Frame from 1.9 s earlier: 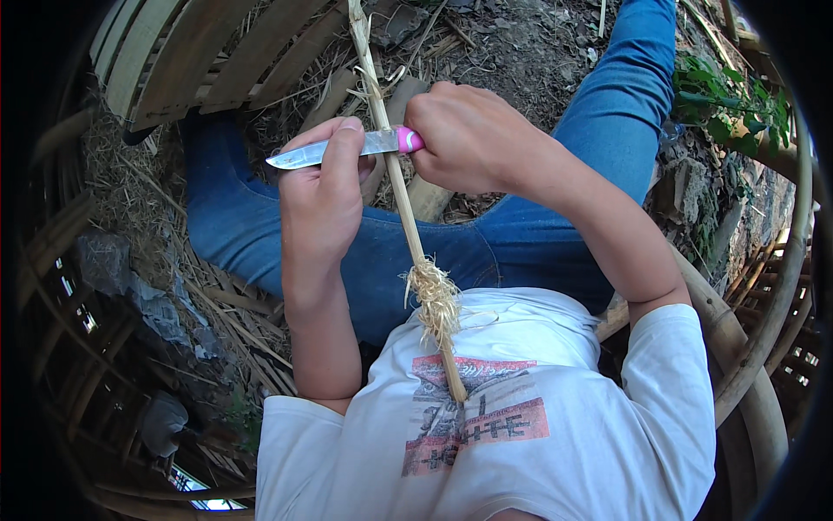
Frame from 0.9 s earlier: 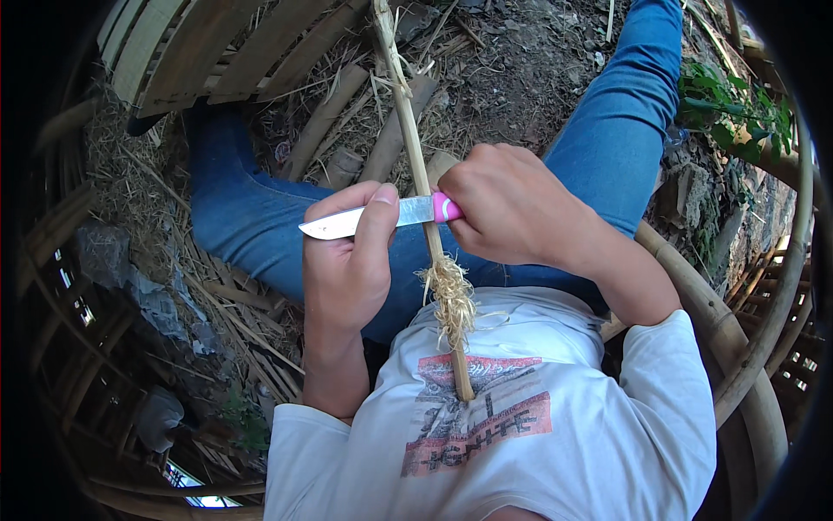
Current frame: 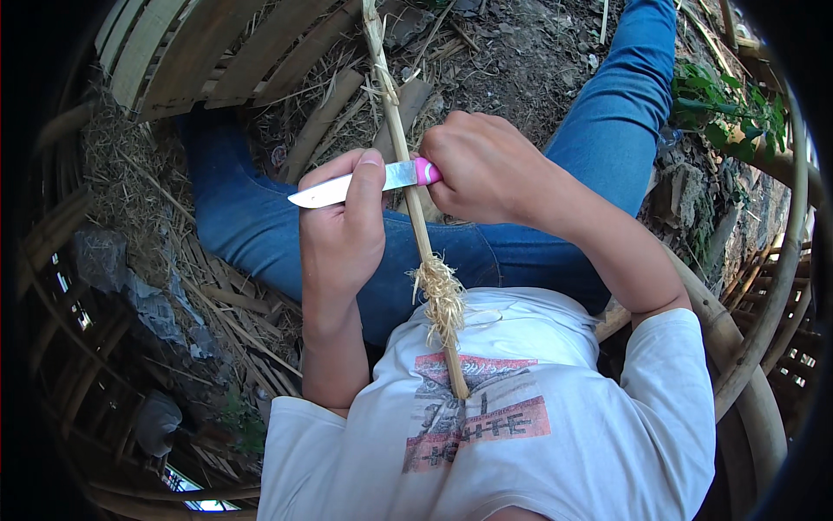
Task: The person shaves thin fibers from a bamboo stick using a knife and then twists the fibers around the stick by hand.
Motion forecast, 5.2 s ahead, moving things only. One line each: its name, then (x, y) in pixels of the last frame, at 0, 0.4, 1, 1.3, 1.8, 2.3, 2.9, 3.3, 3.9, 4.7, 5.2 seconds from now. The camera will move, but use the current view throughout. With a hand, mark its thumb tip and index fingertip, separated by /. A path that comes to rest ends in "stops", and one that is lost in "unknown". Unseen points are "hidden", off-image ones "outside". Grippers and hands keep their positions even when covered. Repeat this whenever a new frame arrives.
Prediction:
knife with pink handle: (393, 176) (383, 134) (370, 90) (381, 119) (414, 208) (404, 188) (383, 81) (381, 87) (381, 75) (391, 54) outside
bamboo stick with frayed fibers: (413, 198) (413, 198) (413, 198) (413, 198) (413, 198) (413, 198) (413, 198) (411, 192) (416, 185) (419, 174) (422, 176)
left hand: (376, 145)/(390, 172) (360, 106)/(377, 117) (351, 65)/(371, 83) (357, 101)/(370, 105) (396, 184)/(411, 209) (389, 164)/(408, 181) (364, 59)/(386, 82) (388, 115)/(403, 112) (445, 170)/(446, 175) (447, 169)/(452, 174) (450, 178)/(451, 184)
right hand: (433, 171)/(444, 162) (424, 134)/(437, 127) (410, 98)/(422, 93) (431, 124)/(438, 114) (446, 205)/(459, 202) (435, 183)/(446, 181) (429, 84)/(431, 80) (429, 87)/(438, 84) (427, 47)/(440, 58) (407, 70)/(422, 72) (419, 30)/(440, 45)

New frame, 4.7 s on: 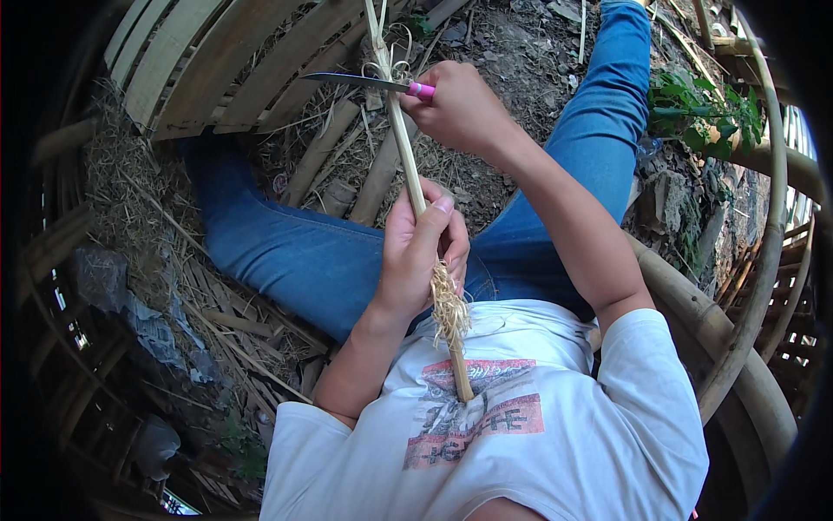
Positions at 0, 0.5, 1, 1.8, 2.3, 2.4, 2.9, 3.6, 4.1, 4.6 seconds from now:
knife with pink handle: (387, 85) (419, 21) (425, 117) (410, 39) (452, 79) (422, 139) (423, 87) (423, 80) (429, 79) (439, 73)
left hand: (442, 191)/(446, 195) (444, 200)/(445, 205) (445, 198)/(445, 208) (453, 207)/(449, 231) (447, 209)/(443, 240) (451, 206)/(445, 240) (442, 208)/(438, 247) (443, 208)/(441, 247) (448, 206)/(440, 243) (450, 206)/(443, 243)
right hand: (402, 100)/(416, 101) (412, 61)/(432, 75) (447, 126)/(472, 122) (454, 58)/(457, 54) (473, 90)/(466, 87) (460, 106)/(453, 103) (445, 62)/(458, 64) (446, 49)/(454, 57) (455, 32)/(469, 46) (460, 24)/(482, 41)

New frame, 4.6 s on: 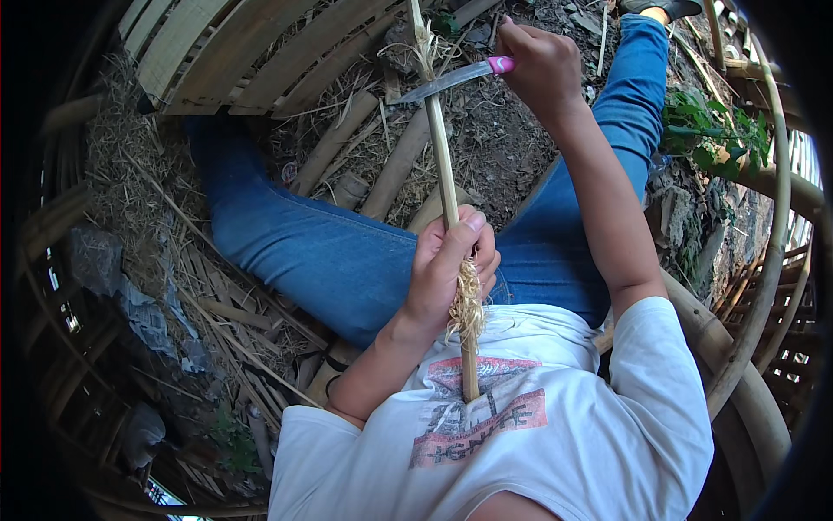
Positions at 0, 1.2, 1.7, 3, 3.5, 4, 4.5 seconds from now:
knife with pink handle: (466, 73) (431, 76) (416, 76) (406, 86) (408, 97) (414, 141) (426, 191)
left hand: (475, 207)/(465, 244) (415, 75)/(393, 74) (408, 63)/(390, 79) (401, 78)/(402, 97) (402, 89)/(411, 102) (408, 135)/(397, 162) (419, 187)/(409, 209)
right hand: (492, 27)/(512, 46) (449, 57)/(458, 76) (427, 64)/(419, 69) (414, 70)/(421, 82) (415, 80)/(427, 91) (423, 126)/(443, 139) (433, 181)/(459, 182)

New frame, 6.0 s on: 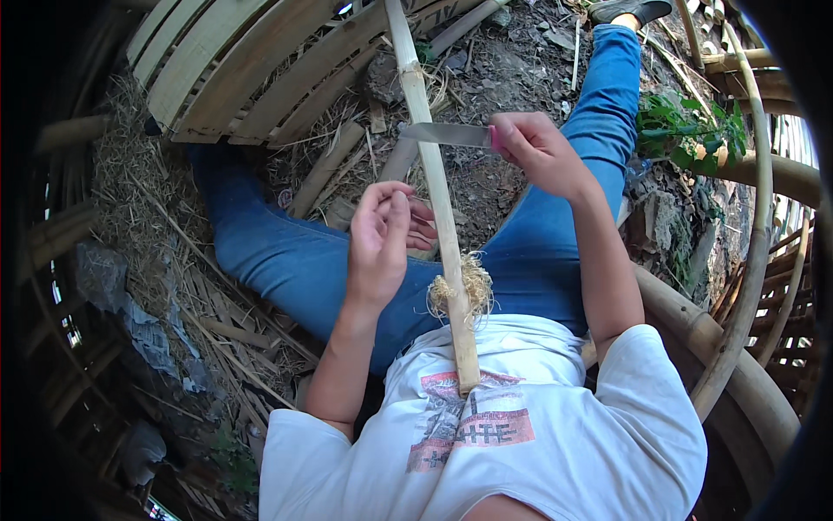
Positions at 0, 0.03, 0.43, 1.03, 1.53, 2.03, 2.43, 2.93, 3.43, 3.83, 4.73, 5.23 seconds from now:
knife with pink handle: (466, 135) (478, 125) (494, 88) (427, 103) (390, 116) (389, 106) (392, 82) (442, 64) (425, 80) (442, 74) (434, 72) (414, 115)
bamboo stick with frayed fibers: (440, 202) (440, 202) (434, 201) (430, 194) (415, 183) (415, 183) (415, 183) (404, 178) (384, 190) (347, 187) (435, 162) (431, 172)
left hand: (409, 183)/(408, 186) (421, 197)/(422, 198) (425, 208)/(457, 202) (431, 203)/(450, 237) (361, 174)/(370, 156) (388, 106)/(371, 119) (367, 63)/(352, 69) (432, 174)/(430, 182) (411, 259)/(394, 257) (377, 257)/(362, 248) (462, 191)/(446, 187) (450, 180)/(457, 176)
right hand: (486, 121)/(495, 151) (499, 112)/(504, 144) (523, 88)/(514, 119) (451, 93)/(461, 111) (412, 105)/(427, 108) (394, 94)/(404, 104) (414, 75)/(417, 86) (466, 60)/(468, 77) (453, 73)/(455, 88) (467, 66)/(472, 87) (464, 62)/(473, 83) (443, 101)/(455, 108)

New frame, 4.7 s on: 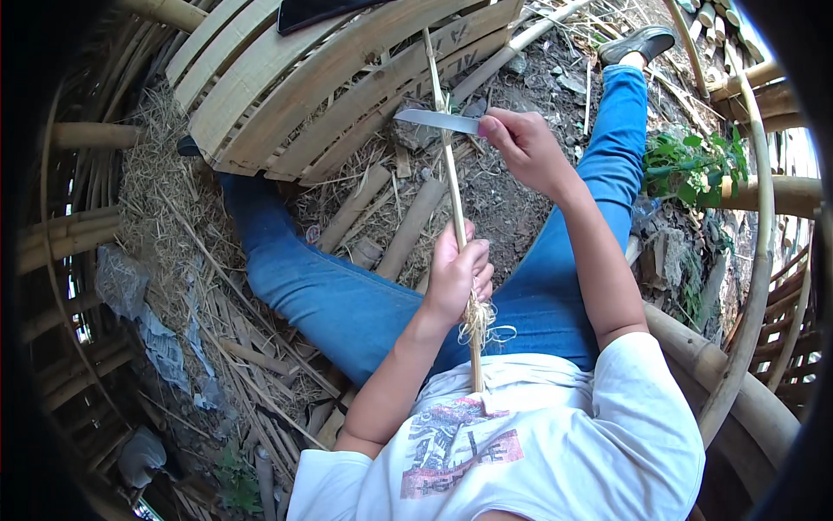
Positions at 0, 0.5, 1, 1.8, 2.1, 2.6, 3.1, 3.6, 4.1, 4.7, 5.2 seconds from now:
knife with pink handle: (457, 124) (438, 164) (433, 147) (429, 143) (433, 146) (435, 158) (438, 202) (438, 240) (430, 136) (432, 144) (436, 169)
bamboo stick with frayed fibers: (457, 208) (454, 217) (450, 225) stops
left hand: (481, 237)/(467, 232) (470, 226)/(476, 223) (419, 140)/(409, 138) (422, 142)/(413, 158) (427, 146)/(423, 156) (427, 159)/(419, 171) (430, 203)/(418, 214) (433, 242)/(424, 247) (421, 136)/(423, 147) (426, 144)/(427, 160) (431, 168)/(417, 187)
right hand: (484, 116)/(492, 134) (465, 153)/(476, 158) (445, 140)/(457, 141) (436, 137)/(451, 137) (437, 138)/(454, 138) (439, 151)/(453, 153) (441, 195)/(456, 197) (443, 236)/(462, 233) (433, 126)/(439, 122) (437, 136)/(448, 139) (440, 160)/(449, 159)

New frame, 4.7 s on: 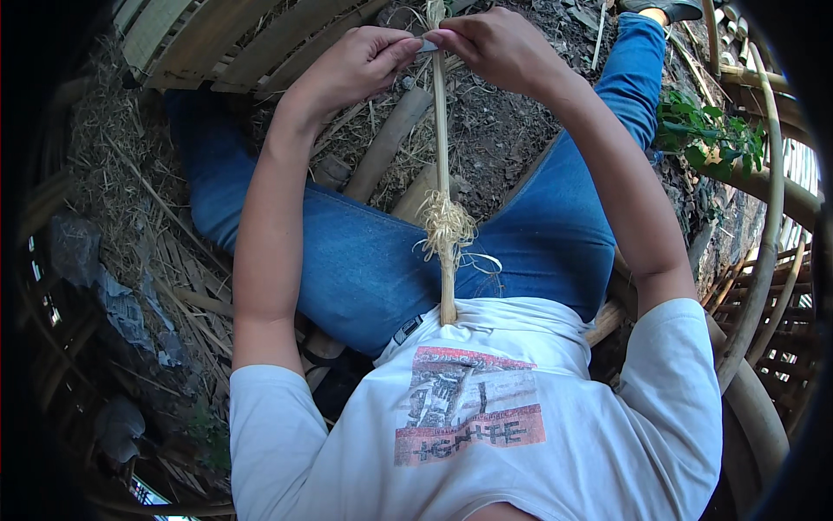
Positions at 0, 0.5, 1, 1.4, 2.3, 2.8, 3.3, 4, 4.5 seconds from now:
knife with pink handle: (427, 44) (430, 74) (432, 103) (432, 130) (431, 70) (415, 25) (410, 27) (403, 39) (409, 40)
left hand: (420, 43)/(417, 64) (425, 70)/(404, 92) (425, 100)/(401, 123) (425, 129)/(404, 146) (483, 211)/(465, 192) (480, 201)/(458, 194) (434, 118)/(371, 65) (405, 36)/(392, 57) (408, 41)/(406, 53)
right hand: (437, 34)/(447, 42) (436, 63)/(445, 65) (438, 97)/(453, 101) (438, 124)/(455, 127) (457, 66)/(464, 72) (438, 22)/(439, 22) (432, 25)/(438, 28) (412, 34)/(422, 35) (422, 32)/(443, 43)

